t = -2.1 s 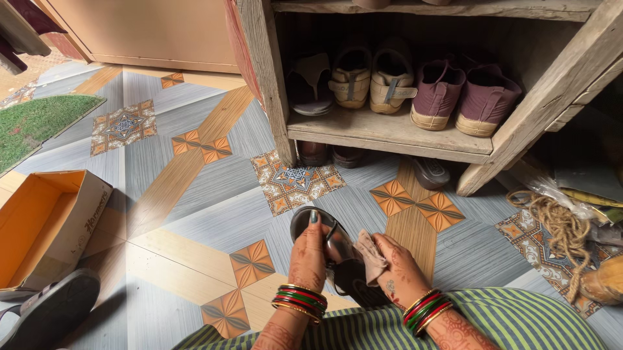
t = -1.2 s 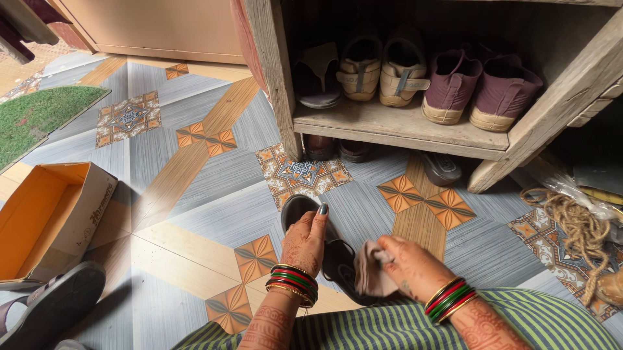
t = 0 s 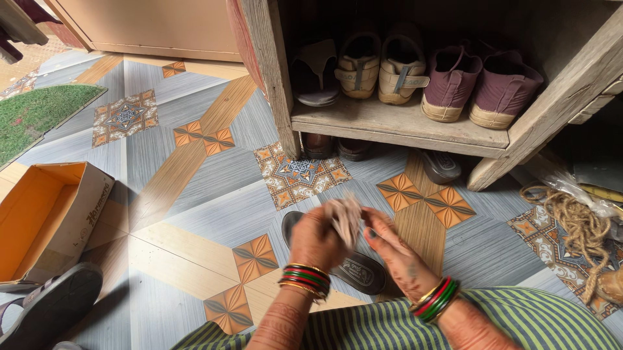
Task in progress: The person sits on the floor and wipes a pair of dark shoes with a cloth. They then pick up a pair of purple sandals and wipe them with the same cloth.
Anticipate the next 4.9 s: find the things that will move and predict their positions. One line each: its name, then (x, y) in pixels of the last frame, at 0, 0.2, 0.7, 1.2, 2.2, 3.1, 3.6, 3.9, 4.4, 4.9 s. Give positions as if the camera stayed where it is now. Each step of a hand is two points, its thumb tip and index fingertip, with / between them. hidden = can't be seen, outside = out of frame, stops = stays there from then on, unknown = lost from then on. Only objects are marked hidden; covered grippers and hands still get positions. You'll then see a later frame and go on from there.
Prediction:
black heeled sandal: (341, 261) (341, 261) (354, 228) (334, 245) (384, 203) (382, 202) (363, 202) (359, 208) (378, 198) (356, 240)
pale pink cloth: (344, 221) (299, 200) (364, 220) (312, 191) (405, 242) (386, 214) (329, 191) (354, 201) (373, 227) (326, 204)
left hand: (343, 221)/(343, 208) (287, 210)/(278, 187) (355, 238)/(353, 211) (308, 207)/(300, 181) (386, 268)/(409, 246) (371, 242)/(372, 209) (331, 215)/(317, 186) (342, 236)/(348, 209) (369, 254)/(367, 245) (323, 221)/(311, 208)
right hand: (372, 231)/(362, 213) (345, 290)/(352, 228) (374, 231)/(366, 230) (362, 257)/(352, 247) (414, 208)/(390, 216) (421, 205)/(398, 215) (406, 214)/(377, 219) (400, 220)/(374, 228) (412, 207)/(396, 217) (357, 274)/(362, 245)

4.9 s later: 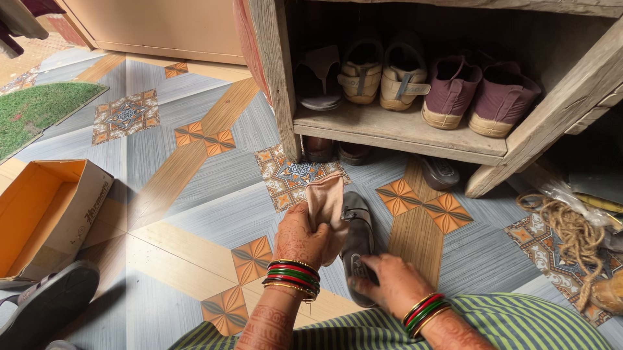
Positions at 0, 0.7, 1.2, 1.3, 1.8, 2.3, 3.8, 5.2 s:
black heeled sandal: (358, 245) (355, 239) (350, 235) (351, 234) (348, 232) (347, 232) (350, 243) (358, 235)
pale pink cloth: (327, 209) (360, 261) (363, 242) (362, 242) (342, 214) (354, 238) (389, 290) (400, 232)
left hand: (323, 225)/(312, 212) (338, 261)/(330, 233) (366, 296)/(327, 230) (366, 296)/(324, 231) (368, 299)/(323, 239) (357, 293)/(322, 239) (366, 297)/(323, 226) (350, 270)/(347, 227)
right hand: (356, 279)/(361, 251) (374, 264)/(365, 245) (353, 264)/(344, 244) (356, 261)/(343, 243) (335, 232)/(330, 211) (350, 262)/(339, 240) (390, 277)/(369, 272) (429, 224)/(414, 214)

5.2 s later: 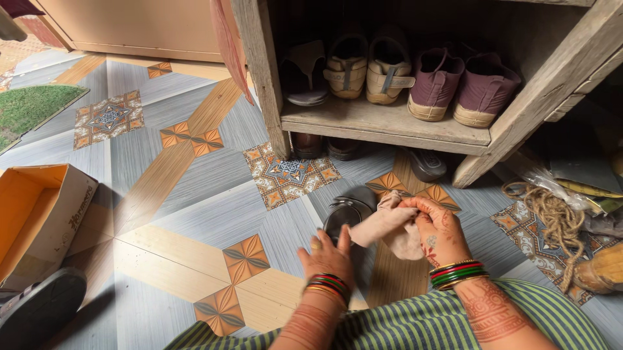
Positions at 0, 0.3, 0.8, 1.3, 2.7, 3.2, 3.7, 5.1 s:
black heeled sandal: (350, 228) (357, 233) (368, 239) (382, 251) (354, 244) (351, 229) (362, 235) (357, 234)
pale pink cloth: (392, 224) (401, 216) (392, 196) (408, 200) (370, 212) (391, 214) (347, 204) (349, 205)
left hand: (344, 264)/(339, 221) (335, 265)/(324, 218) (362, 242)/(350, 238) (362, 267)/(352, 252) (347, 255)/(335, 242) (344, 257)/(326, 237) (350, 237)/(320, 200) (350, 247)/(345, 207)
right hand: (420, 214)/(405, 205) (430, 206)/(419, 199) (405, 212)/(406, 191) (428, 215)/(409, 197) (392, 230)/(376, 211) (396, 215)/(392, 196) (385, 199)/(364, 201) (367, 229)/(356, 221)

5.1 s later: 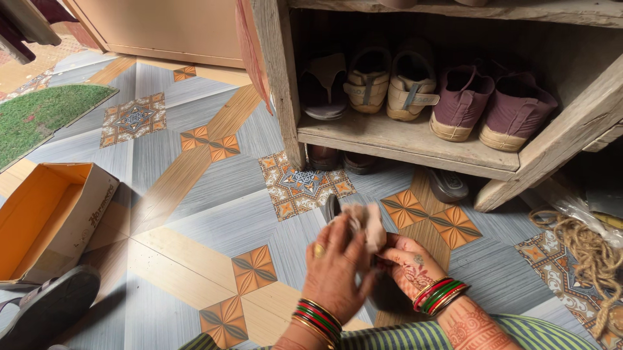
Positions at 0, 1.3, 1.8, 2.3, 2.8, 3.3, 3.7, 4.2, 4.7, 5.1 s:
pale pink cloth: (362, 227) (317, 227) (336, 248) (338, 262) (334, 254) (336, 260) (340, 244) (326, 249) (363, 241) (411, 234)
left hand: (361, 271)/(358, 229) (305, 232)/(303, 215) (342, 269)/(337, 252) (343, 315)/(349, 279) (340, 297)/(340, 267) (342, 287)/(335, 287) (333, 263)/(334, 260) (330, 252)/(319, 254) (357, 246)/(343, 228) (365, 284)/(360, 229)
right hand: (380, 251)/(369, 241) (388, 248)/(377, 237) (377, 252)/(370, 244) (378, 263)/(381, 231) (374, 259)/(381, 228) (373, 258)/(380, 228) (373, 257)/(382, 227) (377, 255)/(383, 225) (377, 252)/(369, 232) (410, 244)/(400, 229)

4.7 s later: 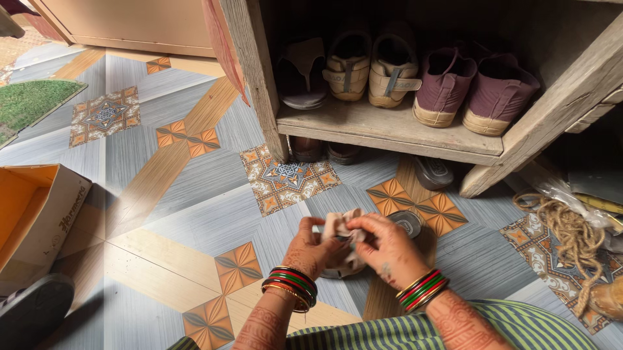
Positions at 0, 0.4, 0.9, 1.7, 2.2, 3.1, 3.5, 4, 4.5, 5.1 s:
black heeled sandal: (364, 245) (358, 244) (356, 246) (358, 246) (351, 232) (348, 225) (346, 222) (349, 222) (352, 230) (353, 228)
pale pink cloth: (345, 233) (394, 224) (362, 239) (393, 234) (394, 250) (359, 264) (346, 252) (358, 246) (381, 220) (357, 239)
left hand: (338, 239)/(325, 221) (349, 277)/(342, 222) (343, 267)/(335, 226) (328, 259)/(333, 227) (346, 258)/(317, 219) (364, 281)/(327, 226) (363, 280)/(340, 241) (362, 285)/(329, 224) (360, 246)/(333, 206) (360, 283)/(340, 236)
right hand: (359, 244)/(350, 224) (393, 233)/(383, 219) (360, 274)/(343, 245) (398, 255)/(391, 219) (395, 248)/(390, 238) (378, 274)/(369, 269) (373, 276)/(345, 254) (373, 275)/(355, 250) (395, 233)/(390, 220) (376, 259)/(367, 231)

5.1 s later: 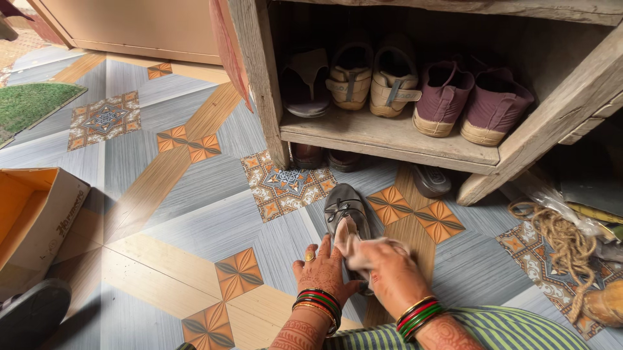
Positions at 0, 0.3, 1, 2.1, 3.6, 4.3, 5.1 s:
black heeled sandal: (353, 235) (355, 245) (346, 232) (341, 232) (341, 238) (350, 247) (356, 241)
pale pink cloth: (356, 247) (350, 225) (341, 229) (342, 260) (359, 273) (413, 262) (403, 264)
left hand: (359, 290)/(340, 244) (362, 291)/(342, 252) (360, 291)/(329, 241) (364, 291)/(324, 236) (366, 299)/(327, 231) (368, 269)/(330, 232) (381, 296)/(372, 265)
right hand: (376, 266)/(366, 239) (383, 237)/(377, 224) (346, 245)/(340, 225) (361, 267)/(352, 260) (368, 288)/(356, 283) (424, 244)/(412, 237) (419, 253)/(413, 232)

